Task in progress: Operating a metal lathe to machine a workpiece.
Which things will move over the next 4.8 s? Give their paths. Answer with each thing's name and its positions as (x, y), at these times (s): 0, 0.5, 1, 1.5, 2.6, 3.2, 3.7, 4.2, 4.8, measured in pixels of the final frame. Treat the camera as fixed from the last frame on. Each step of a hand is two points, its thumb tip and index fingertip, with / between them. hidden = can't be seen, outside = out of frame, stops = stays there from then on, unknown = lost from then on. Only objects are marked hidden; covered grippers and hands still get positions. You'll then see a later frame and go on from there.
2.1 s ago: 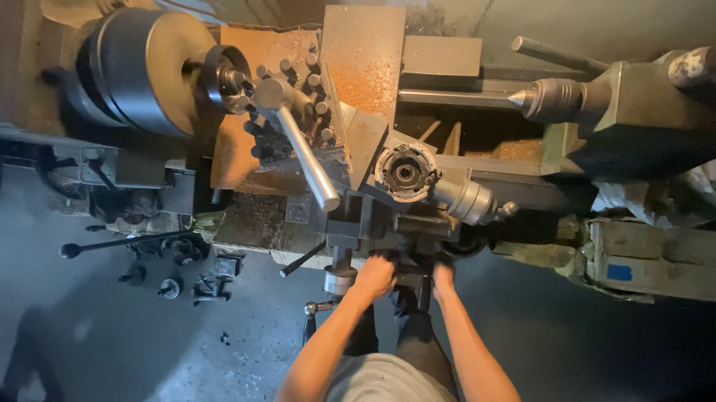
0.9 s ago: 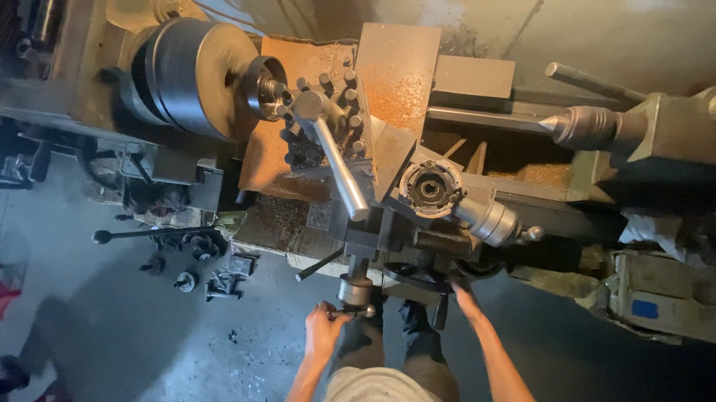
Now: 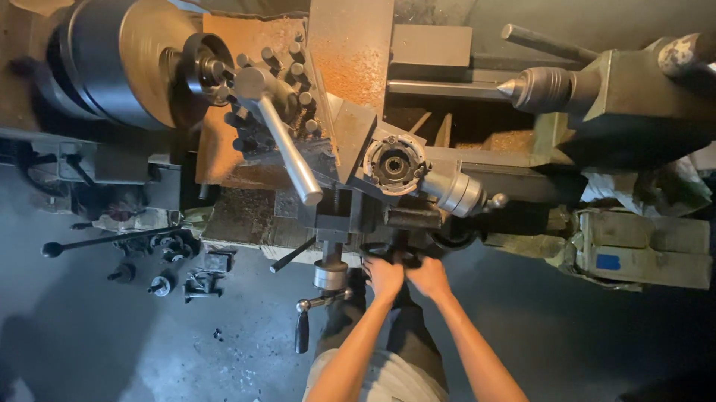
cross-slide crank with silver dial and black grip: (326, 299) (326, 299) (326, 299) (326, 299) (326, 299) (326, 299) (337, 292) stops
left hand: (398, 257)/(369, 258) (366, 258)/(368, 264) (398, 262)/(373, 259) (369, 260)/(371, 265) (373, 261)/(375, 266) (388, 263)/(375, 258) (330, 283)/(321, 272) (331, 285)/(324, 279) (332, 283)/(327, 279)
right hand: (401, 269)/(411, 261) (410, 264)/(424, 257) (406, 268)/(411, 272) (413, 265)/(431, 255) (398, 265)/(411, 255) (398, 266)/(408, 262) (391, 262)/(407, 256) (381, 259)/(402, 262) (375, 257)/(397, 259)

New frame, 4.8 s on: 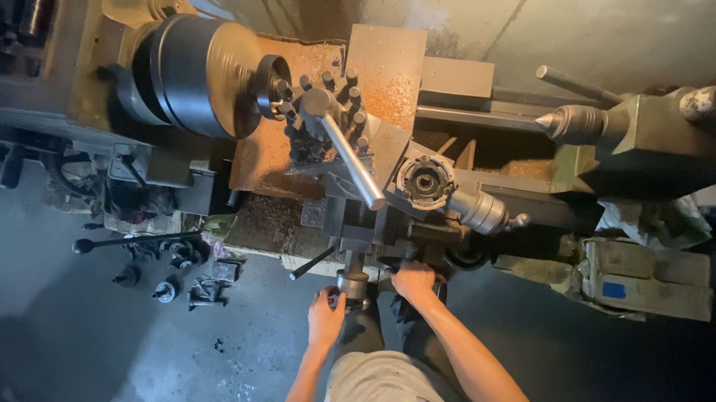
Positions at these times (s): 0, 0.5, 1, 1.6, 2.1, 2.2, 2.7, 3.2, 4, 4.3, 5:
left hand: (342, 295)/(337, 291) (350, 309)/(331, 285) (347, 308)/(339, 287) (401, 286)/(397, 272) (396, 280)/(393, 283) (403, 281)/(401, 284) (396, 285)/(387, 282) (394, 284)/(390, 287) (396, 283)/(390, 283) (410, 281)/(407, 284) (386, 278)/(383, 282)
right hand: (385, 271)/(406, 275) (388, 272)/(403, 272) (394, 263)/(413, 270) (425, 264)/(431, 268) (432, 270)/(429, 274) (432, 271)/(428, 275) (425, 269)/(422, 275) (428, 272)/(424, 278) (434, 272)/(432, 275) (426, 276)/(424, 277) (433, 274)/(431, 272)

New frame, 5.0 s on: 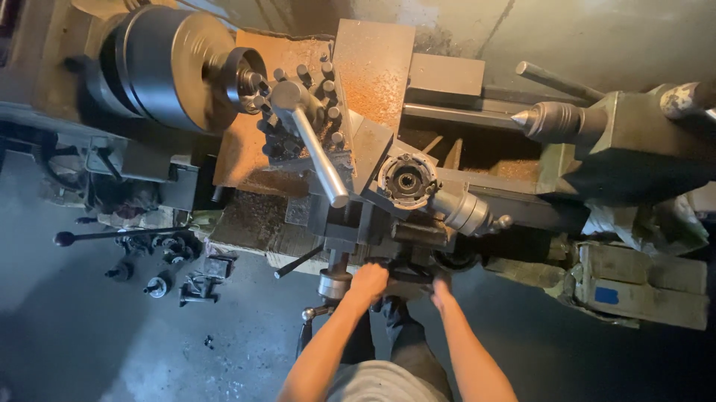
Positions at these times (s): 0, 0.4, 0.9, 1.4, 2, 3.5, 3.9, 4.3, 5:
left hand: (382, 277)/(380, 281) (408, 280)/(404, 281) (416, 288)/(414, 280) (387, 295)/(386, 285) (329, 314)/(316, 297) (392, 269)/(381, 271) (373, 264)/(374, 272) (399, 274)/(375, 269) (375, 267)/(375, 272)
right hand: (432, 274)/(430, 272) (427, 278)/(425, 274) (431, 279)/(430, 272) (433, 280)/(431, 271) (435, 284)/(432, 273) (407, 280)/(414, 272) (410, 278)/(421, 270) (402, 280)/(413, 279) (402, 279)/(415, 271)

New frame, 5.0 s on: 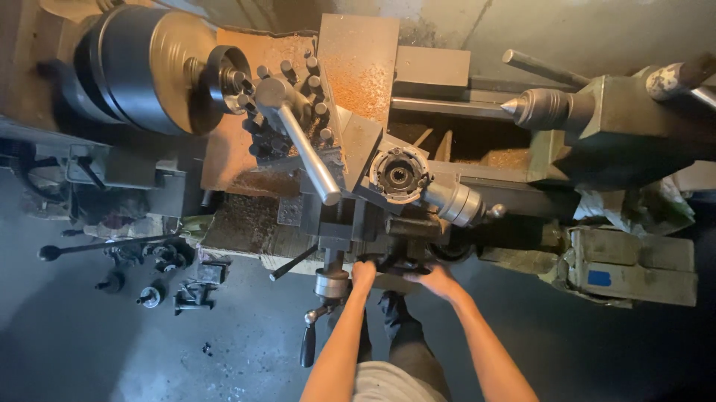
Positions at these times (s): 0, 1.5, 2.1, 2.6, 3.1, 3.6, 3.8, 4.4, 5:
left hand: (368, 265)/(368, 269) (382, 266)/(374, 271) (372, 267)/(368, 272) (393, 265)/(369, 268) (382, 266)/(375, 272) (372, 268)/(367, 272) (382, 274)/(368, 262) (324, 298)/(306, 289) (336, 294)/(336, 301)
right hand: (395, 275)/(407, 266) (398, 282)/(409, 280) (391, 276)/(407, 270) (400, 284)/(411, 283) (402, 280)/(413, 280) (390, 277)/(403, 271) stops

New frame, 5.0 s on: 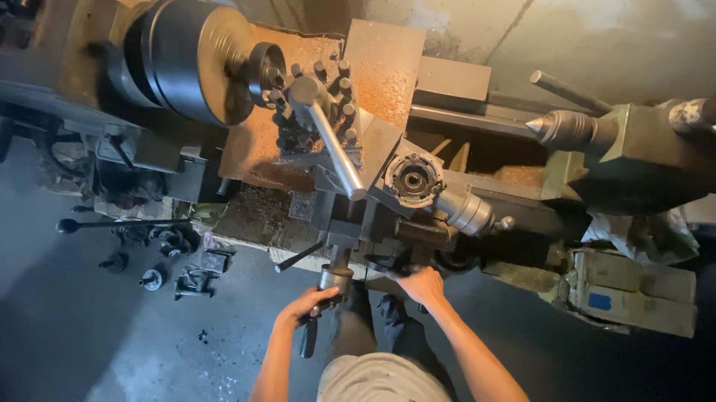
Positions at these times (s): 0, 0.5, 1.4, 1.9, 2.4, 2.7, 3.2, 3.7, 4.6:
left hand: (339, 289)/(338, 297) (340, 289)/(334, 295) (378, 281)/(371, 281) (397, 283)/(393, 284) (381, 279)/(373, 280) (384, 276)/(382, 281) (403, 282)/(401, 279) (385, 287)/(378, 284) (383, 286)/(374, 284)
right hand: (388, 272)/(405, 272) (415, 270)/(417, 278) (427, 273)/(424, 279) (416, 277)/(413, 282) (423, 275)/(420, 279) (424, 275)/(421, 279) (420, 275)/(417, 280) (424, 273)/(423, 278) (423, 278)/(422, 285)

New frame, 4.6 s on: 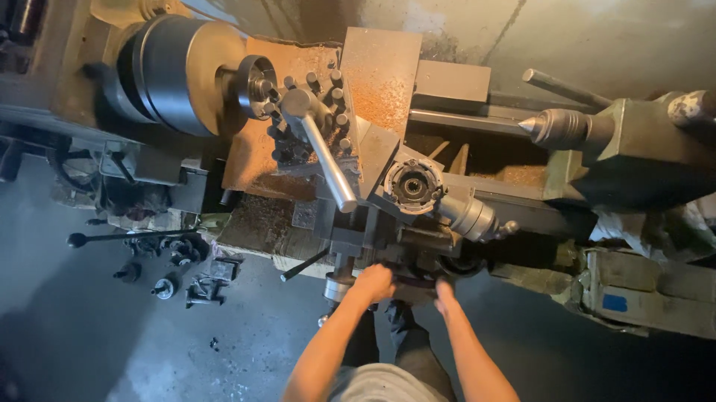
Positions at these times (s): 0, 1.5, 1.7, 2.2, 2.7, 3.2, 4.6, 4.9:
left hand: (394, 286)/(385, 284) (399, 281)/(397, 286) (414, 285)/(411, 287) (421, 288)/(418, 279) (345, 290)/(344, 292) (343, 298)/(349, 298) (385, 272)/(385, 280) (379, 268)/(379, 277)
right hand: (435, 278)/(435, 285) (439, 286)/(438, 293) (434, 275)/(430, 281) (432, 271)/(435, 276) (429, 275)/(432, 273) (425, 286)/(429, 276) (416, 288)/(427, 280) (410, 283)/(424, 278)

